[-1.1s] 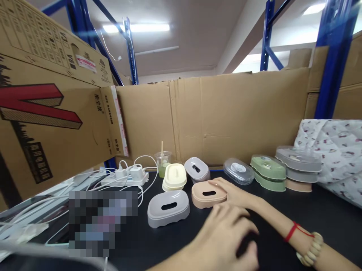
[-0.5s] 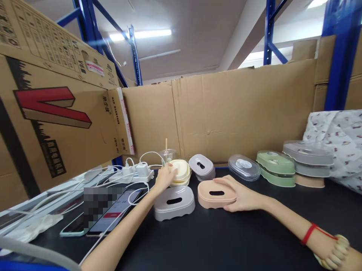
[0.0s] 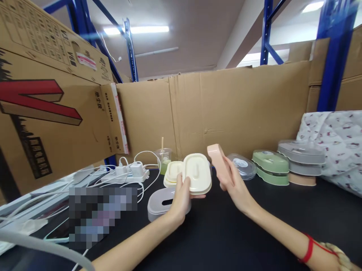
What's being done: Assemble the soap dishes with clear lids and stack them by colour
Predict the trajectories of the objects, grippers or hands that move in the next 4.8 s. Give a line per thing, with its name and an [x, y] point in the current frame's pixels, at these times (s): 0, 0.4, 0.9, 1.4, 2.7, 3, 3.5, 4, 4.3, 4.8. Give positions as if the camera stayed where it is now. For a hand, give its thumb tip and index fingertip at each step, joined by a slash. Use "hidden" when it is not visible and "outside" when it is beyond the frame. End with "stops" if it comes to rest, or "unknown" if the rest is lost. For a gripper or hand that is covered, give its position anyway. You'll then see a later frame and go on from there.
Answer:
pink soap dish body: [211, 185] [208, 178] [207, 181] [205, 182] [221, 209] [221, 203] [208, 189] [207, 188] [210, 188] [212, 173]
cream drip tray: [197, 174] [197, 186] [205, 185] [203, 184] [220, 208] [219, 202] [207, 189] [205, 187] [207, 187] hidden
clear lid with sticker: [242, 166] [242, 166] [242, 166] [242, 166] [235, 165] [232, 166] [211, 178] [209, 181] [212, 186] [214, 170]
left hand: [189, 174]/[188, 170] [201, 179]/[200, 178] [210, 190]/[204, 179] [206, 188]/[193, 177] [212, 201]/[221, 202] [212, 194]/[218, 194] [200, 182]/[207, 179] [202, 182]/[204, 177] [207, 188]/[200, 177] [209, 186]/[201, 173]

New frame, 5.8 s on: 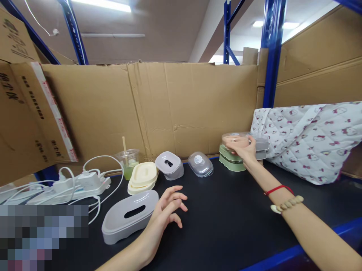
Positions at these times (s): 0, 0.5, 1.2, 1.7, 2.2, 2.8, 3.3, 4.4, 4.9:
grey soap dish body: [131, 215] [131, 215] [121, 219] [179, 210] [180, 205] [174, 211] stops
grey soap dish body: [169, 163] [169, 163] [169, 163] [169, 163] [170, 165] [183, 152] [173, 159] [160, 163] [159, 169]
cream drip tray: [144, 174] [144, 174] [144, 174] [144, 174] [144, 174] [145, 173] [144, 174] [159, 180] [163, 170]
left hand: [182, 196]/[181, 188] [184, 197]/[183, 190] [176, 207]/[170, 187] [197, 234]/[196, 208] [174, 200]/[171, 187] [143, 176]/[138, 168] [131, 180]/[136, 176] [149, 171]/[154, 159] [158, 177]/[159, 163]
right hand: [226, 145]/[247, 136] [226, 147]/[244, 137] [210, 155]/[208, 149] [184, 178]/[176, 167] [184, 177]/[179, 171] [190, 164]/[192, 156] [183, 172]/[181, 163] [174, 186]/[165, 176] [171, 190]/[171, 170]

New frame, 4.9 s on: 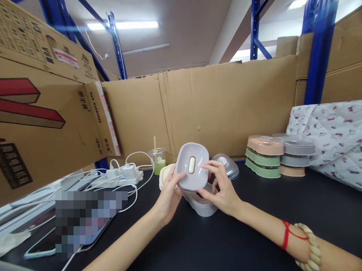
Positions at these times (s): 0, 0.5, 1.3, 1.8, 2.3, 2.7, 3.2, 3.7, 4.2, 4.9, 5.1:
grey soap dish body: [192, 166] [200, 181] [196, 183] [199, 182] [197, 179] [196, 180] [195, 180] [193, 175] [192, 173] [215, 153] [235, 147]
cream drip tray: [191, 168] [199, 179] [195, 181] [196, 181] [195, 178] [194, 179] [194, 177] [192, 174] [191, 173] hidden hidden
clear lid with sticker: [225, 165] [225, 165] [223, 164] [218, 162] [205, 162] [196, 171] [195, 172] [193, 170] [193, 169] [213, 151] [232, 146]
left hand: [188, 174]/[187, 161] [193, 171]/[195, 174] [188, 179]/[191, 174] [188, 174]/[196, 172] [188, 174]/[193, 169] [190, 175]/[192, 169] [192, 176]/[192, 169] [188, 176]/[189, 169] [191, 173]/[188, 165] [185, 172]/[189, 167] [183, 175]/[189, 170]
right hand: [199, 187]/[199, 168] [208, 169]/[204, 171] [220, 178]/[220, 160] [214, 170]/[216, 158] [208, 172]/[206, 157] [196, 186]/[196, 166] [195, 190]/[196, 166] [203, 174]/[203, 160] [200, 179]/[198, 163] [214, 163]/[222, 147] [232, 157]/[236, 142]

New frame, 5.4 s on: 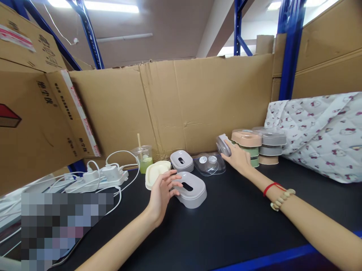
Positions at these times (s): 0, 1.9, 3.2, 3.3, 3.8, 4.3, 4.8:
grey soap dish body: [189, 190] [186, 188] [184, 182] [184, 185] [187, 192] [185, 188] [183, 181]
grey soap dish body: [224, 146] [223, 159] stops
clear lid with sticker: [222, 145] [223, 154] stops
cream drip tray: [157, 173] hidden [183, 180] [182, 183] [185, 189] [184, 185] [181, 179]
clear lid with sticker: [214, 163] [214, 163] [214, 163] [214, 163] [200, 163] [202, 157] [181, 172]
right hand: [222, 154]/[224, 141] [189, 208]/[181, 184] [189, 170]/[190, 160] [188, 171]/[187, 164] [198, 178]/[198, 160] [199, 164]/[201, 153] [181, 189]/[180, 168]

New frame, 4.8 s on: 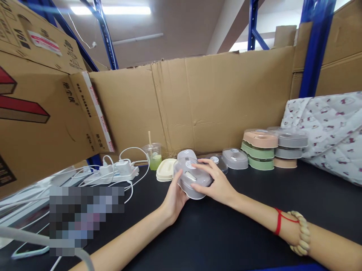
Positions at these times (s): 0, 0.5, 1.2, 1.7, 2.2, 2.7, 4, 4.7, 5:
grey soap dish body: [193, 180] [193, 181] [190, 173] [197, 179] [196, 176] [225, 147] [224, 154] [233, 150] [234, 150]
clear lid with sticker: [193, 170] [192, 171] [189, 169] [196, 175] [195, 172] [223, 144] [224, 151] [233, 145] [234, 145]
left hand: [183, 171]/[191, 167] [184, 175]/[191, 169] [178, 171]/[185, 167] [177, 169]/[188, 169] [177, 168]/[187, 167] [173, 172]/[185, 169] [177, 175]/[187, 174] stops
right hand: [191, 187]/[190, 166] [193, 180]/[189, 168] [198, 171]/[201, 158] [210, 164]/[206, 157] [207, 163]/[200, 160] [228, 145]/[232, 143] [225, 164]/[226, 145] [231, 153]/[240, 147] [232, 152]/[239, 146]

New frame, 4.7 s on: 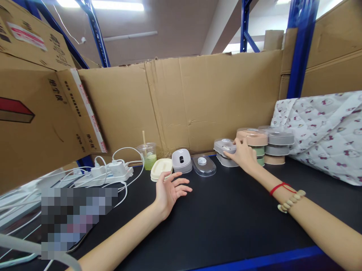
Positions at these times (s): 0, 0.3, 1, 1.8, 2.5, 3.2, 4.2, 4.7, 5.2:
cream drip tray: [161, 168] [161, 168] [162, 168] [187, 183] [176, 171] [187, 184] [167, 175] [173, 178] [184, 179]
cream drip tray: hidden hidden [162, 173] [190, 192] [165, 186] stops
grey soap dish body: [182, 159] [182, 159] [182, 159] [182, 159] [182, 159] [192, 154] [186, 161] [177, 169] [185, 179]
left hand: [172, 173]/[181, 173] [173, 174]/[181, 174] [174, 183]/[170, 176] [202, 203]/[204, 193] [194, 186]/[196, 186] [201, 199]/[201, 194] [157, 162]/[156, 164] [159, 160]/[169, 167] [175, 170]/[175, 167]
right hand: [224, 152]/[233, 145] [225, 151]/[232, 144] [201, 172]/[197, 164] [203, 178]/[188, 173] [193, 177]/[185, 166] [197, 165]/[197, 158] [194, 176]/[191, 165] [192, 182]/[184, 174] [192, 173]/[193, 155]

